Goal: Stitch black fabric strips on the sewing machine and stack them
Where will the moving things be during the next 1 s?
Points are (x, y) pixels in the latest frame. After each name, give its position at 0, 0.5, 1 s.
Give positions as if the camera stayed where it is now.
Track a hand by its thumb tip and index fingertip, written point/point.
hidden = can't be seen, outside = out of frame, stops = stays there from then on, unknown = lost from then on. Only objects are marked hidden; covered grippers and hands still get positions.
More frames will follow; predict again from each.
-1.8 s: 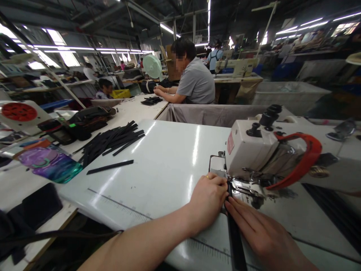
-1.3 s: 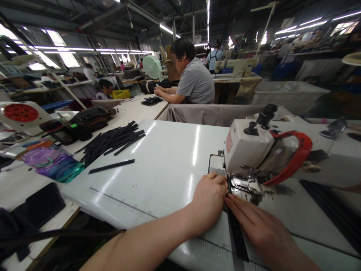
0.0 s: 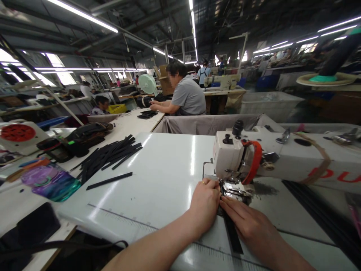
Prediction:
black fabric strip: (230, 224) (227, 228) (210, 211)
left hand: (221, 193)/(223, 199) (219, 195)/(219, 193) (215, 203)/(212, 191)
right hand: (237, 214)/(221, 202) (236, 221)/(217, 209) (226, 236)/(209, 220)

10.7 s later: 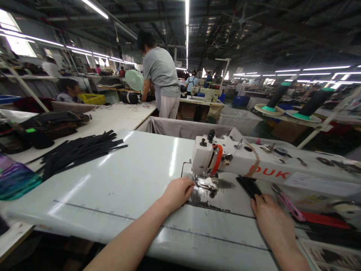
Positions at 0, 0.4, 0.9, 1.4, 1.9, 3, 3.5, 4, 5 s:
black fabric strip: hidden (240, 200) (195, 217) (195, 203) (196, 202) (195, 194) (195, 183) hidden hidden
left hand: (192, 186)/(196, 188) (206, 194)/(207, 197) (195, 190)/(195, 179) (196, 188)/(197, 190) (195, 188)/(197, 189) (194, 185)/(196, 189) (195, 184)/(196, 190) (195, 188)/(197, 186) (195, 190)/(196, 183)
right hand: (257, 199)/(257, 203) (250, 215)/(243, 211) (208, 214)/(192, 209) (204, 201)/(194, 193) (202, 199)/(194, 193) (202, 207)/(197, 207) (203, 193)/(197, 188) stops

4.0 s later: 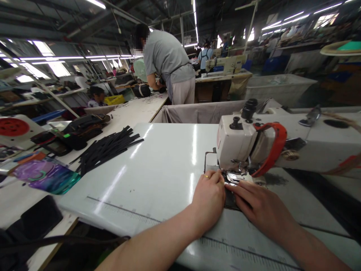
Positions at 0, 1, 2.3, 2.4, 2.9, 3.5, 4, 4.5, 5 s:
black fabric strip: hidden hidden (216, 171) (216, 172) (207, 207) (227, 220) (229, 218) (231, 213) (226, 192)
left hand: (225, 186)/(227, 183) (225, 188)/(226, 179) (217, 171)/(221, 174) (217, 169)/(220, 171) (217, 187)/(219, 190) (225, 195)/(227, 185) (227, 191)/(227, 183) (225, 186)/(226, 181) (224, 184)/(226, 181)
right hand: (239, 193)/(228, 187) (238, 194)/(228, 187) (239, 194)/(229, 188) (239, 194)/(229, 188) (235, 198)/(226, 188) (235, 196)/(230, 187) (238, 196)/(229, 191) (239, 203)/(228, 198) (237, 206)/(230, 208)

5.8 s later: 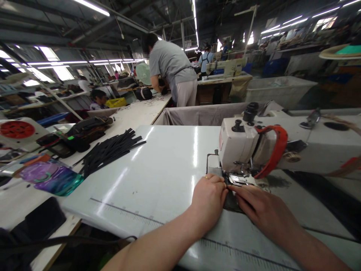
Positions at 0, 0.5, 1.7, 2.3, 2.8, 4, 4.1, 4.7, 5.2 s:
black fabric strip: (226, 179) (225, 177) (214, 166) (189, 173) (116, 169) (113, 164) stops
left hand: (227, 189)/(228, 192) (228, 187)/(227, 192) (216, 146)/(218, 146) (198, 151)/(205, 153) (153, 149)/(151, 146) (228, 189)/(228, 192) (228, 189)/(229, 192) (234, 195)/(233, 187) (229, 186)/(230, 189)
right hand: (240, 195)/(230, 188) (241, 193)/(230, 187) (242, 196)/(230, 188) (240, 196)/(229, 189) (306, 196)/(301, 193) (247, 211)/(226, 199) (247, 213)/(227, 200) (242, 210)/(229, 199) (243, 207)/(230, 201)

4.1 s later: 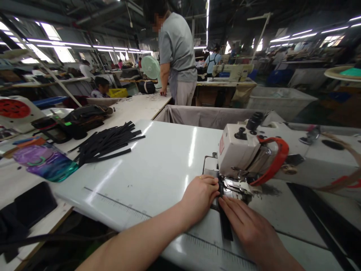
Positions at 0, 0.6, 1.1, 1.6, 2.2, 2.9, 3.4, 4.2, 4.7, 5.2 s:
black fabric strip: (225, 212) (224, 213) (222, 205) (222, 192) (222, 180) (221, 181) (221, 181) (218, 182) (219, 221) (221, 224)
left hand: (222, 191)/(222, 195) (226, 198)/(226, 190) (223, 189)/(223, 191) (221, 187)/(223, 194) (222, 189)/(224, 189) (223, 189)/(223, 189) (223, 189)/(223, 191) (215, 182)/(211, 187) (221, 194)/(222, 191) (222, 194)/(223, 192)
right hand: (238, 216)/(220, 202) (233, 213)/(222, 202) (234, 211)/(223, 203) (233, 209)/(224, 206) (232, 199)/(223, 187) (233, 199)/(224, 188) stops

